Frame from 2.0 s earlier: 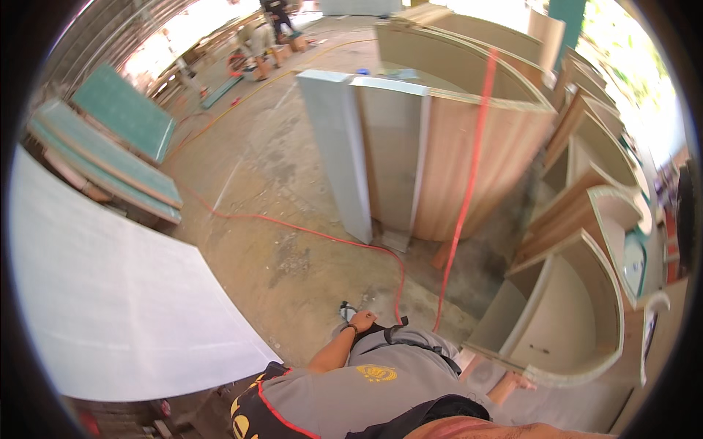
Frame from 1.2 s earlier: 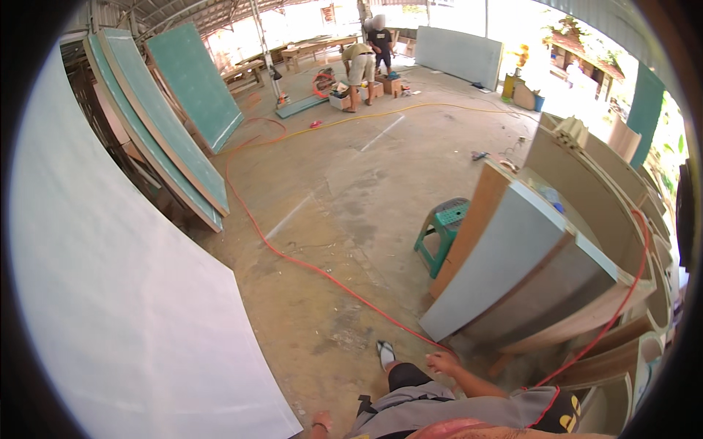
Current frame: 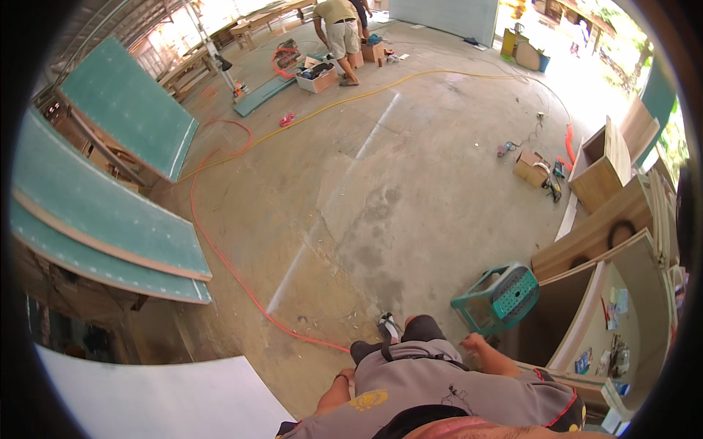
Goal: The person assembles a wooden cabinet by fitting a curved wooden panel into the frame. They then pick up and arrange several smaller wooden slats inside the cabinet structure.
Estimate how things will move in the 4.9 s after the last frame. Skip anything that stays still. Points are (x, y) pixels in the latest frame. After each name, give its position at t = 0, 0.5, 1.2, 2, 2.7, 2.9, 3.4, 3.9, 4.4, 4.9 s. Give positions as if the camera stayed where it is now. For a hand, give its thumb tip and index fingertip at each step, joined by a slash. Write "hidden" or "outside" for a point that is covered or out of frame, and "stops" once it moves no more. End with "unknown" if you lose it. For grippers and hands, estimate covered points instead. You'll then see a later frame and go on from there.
left hand: (361, 370)/(355, 369) (351, 243)/(348, 249) (353, 120)/(345, 125) (377, 76)/(375, 81) (385, 60)/(384, 64) (385, 51)/(384, 55) (398, 45)/(396, 48) (402, 39)/(402, 42) (399, 30)/(400, 33) (414, 29)/(415, 32)
right hand: (459, 342)/(465, 344) (445, 259)/(448, 260) (433, 144)/(434, 148) (432, 94)/(433, 98) (425, 58)/(428, 61) (425, 52)/(427, 56) (434, 41)/(435, 44) (430, 32)/(431, 35) (427, 30)/(428, 32) (424, 26)/(425, 28)

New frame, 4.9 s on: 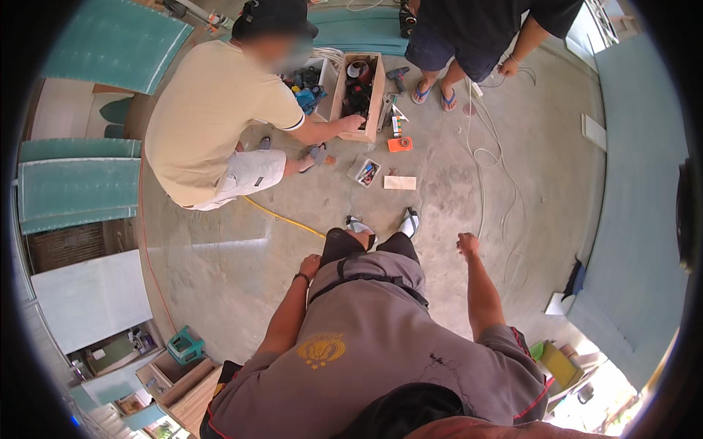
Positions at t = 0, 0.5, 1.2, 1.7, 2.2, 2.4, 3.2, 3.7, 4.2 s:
left hand: (321, 256)/(321, 258) (334, 267)/(337, 274) (345, 279)/(340, 286) (347, 297)/(349, 301) (353, 330)/(356, 327) (354, 337)/(356, 337) (370, 299)/(373, 300) (385, 288)/(384, 289) (373, 240)/(372, 241)
right hand: (457, 236)/(457, 237) (430, 223)/(431, 224) (440, 215)/(441, 216) (426, 224)/(429, 225) (390, 269)/(394, 265) (385, 260)/(389, 255) (307, 98)/(306, 83) (396, 177)/(401, 176) (411, 170)/(414, 168)

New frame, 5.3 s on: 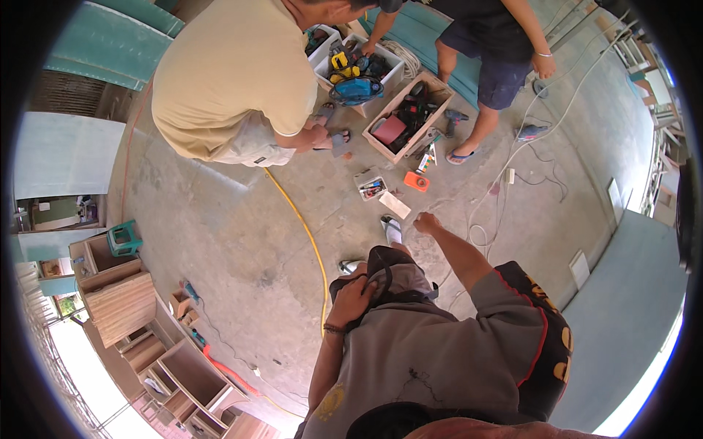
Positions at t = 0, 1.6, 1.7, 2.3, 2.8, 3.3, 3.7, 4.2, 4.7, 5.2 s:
left hand: (374, 285)/(369, 279) (342, 302)/(340, 300) (341, 301)/(339, 299) (311, 288)/(314, 291) (333, 321)/(341, 326) (315, 334)/(325, 337) (303, 333)/(312, 336) (238, 334)/(245, 334) (218, 322)/(224, 322) (162, 305)/(167, 306)
right hand: (414, 223)/(417, 221) (383, 247)/(388, 243) (384, 247)/(389, 242) (396, 253)/(400, 250) (373, 250)/(377, 249) (303, 267)/(308, 263) (315, 259)/(321, 257) (221, 266)/(224, 260) (196, 264)/(199, 261) (164, 256)/(168, 254)

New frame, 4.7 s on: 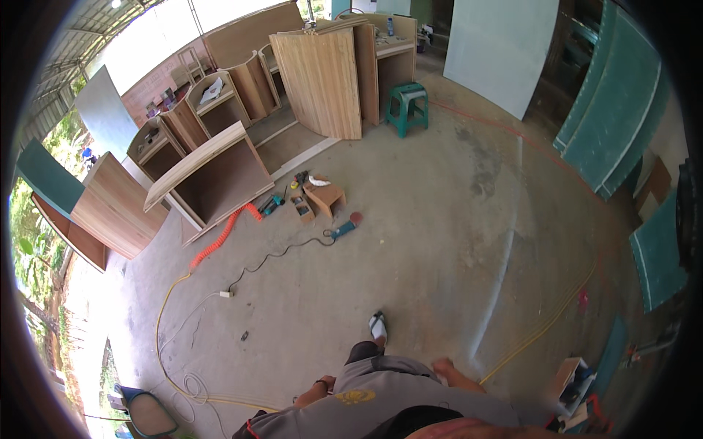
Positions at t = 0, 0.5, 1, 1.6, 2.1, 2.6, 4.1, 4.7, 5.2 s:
tall curved wooden cabinet: (320, 82) (320, 82) (320, 82) (320, 82) (324, 73) (326, 71) (312, 62) (303, 56) (304, 53)
left hand: (340, 377)/(338, 380) (349, 236)/(346, 243) (351, 200)/(350, 209) (311, 123)/(312, 129) (295, 55)/(292, 57) unknown
right hand: (431, 364)/(434, 367) (434, 274)/(434, 279) (433, 180)/(434, 183) (365, 114)/(372, 116) (349, 43)/(355, 48) (348, 43)/(356, 46) (309, 41)/(318, 44) (310, 44)/(317, 46) (312, 48)/(318, 48)

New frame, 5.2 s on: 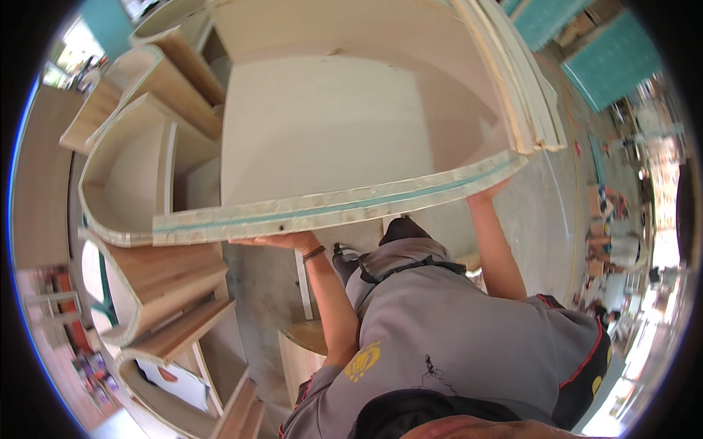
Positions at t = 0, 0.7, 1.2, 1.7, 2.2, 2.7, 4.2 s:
tall curved wooden cabinet: (346, 137) (348, 125) (378, 117) (385, 160) stops
left hand: (259, 241)/(235, 235) (326, 217)/(329, 201) (399, 183)/(401, 179) (461, 179)/(451, 184) (522, 145)/(512, 144) (544, 177)/(537, 175) (579, 284)/(576, 282)
right hand: (515, 164)/(502, 142) (501, 143)/(484, 131) (520, 198)/(509, 198) (550, 231)/(541, 230) (535, 256)/(527, 259) (541, 238)/(533, 240) (555, 278)/(552, 275)

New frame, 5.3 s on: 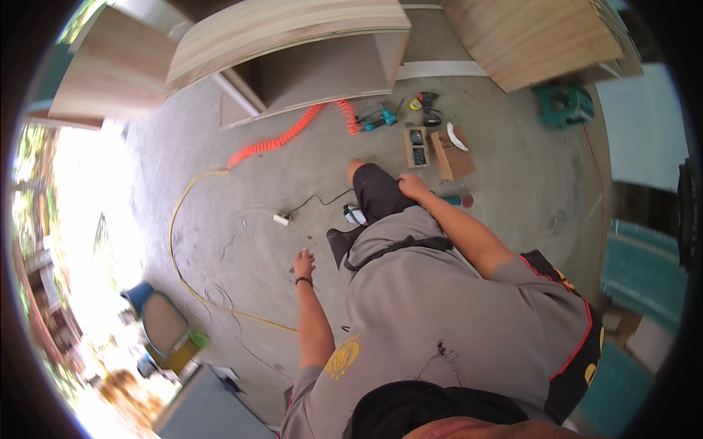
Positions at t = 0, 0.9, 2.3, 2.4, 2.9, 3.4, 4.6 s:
left hand: (305, 250)/(306, 251) (250, 151)/(252, 157) (210, 83)/(205, 76) (212, 82)/(206, 76) (212, 77)/(206, 72) (214, 79)/(208, 70) (222, 80)/(224, 84)
right hand: (397, 181)/(398, 181) (345, 82)/(347, 87) (284, 136)/(287, 143) (278, 160)/(280, 167) (253, 168)/(258, 170) (264, 175)/(268, 177) (276, 152)/(280, 158)

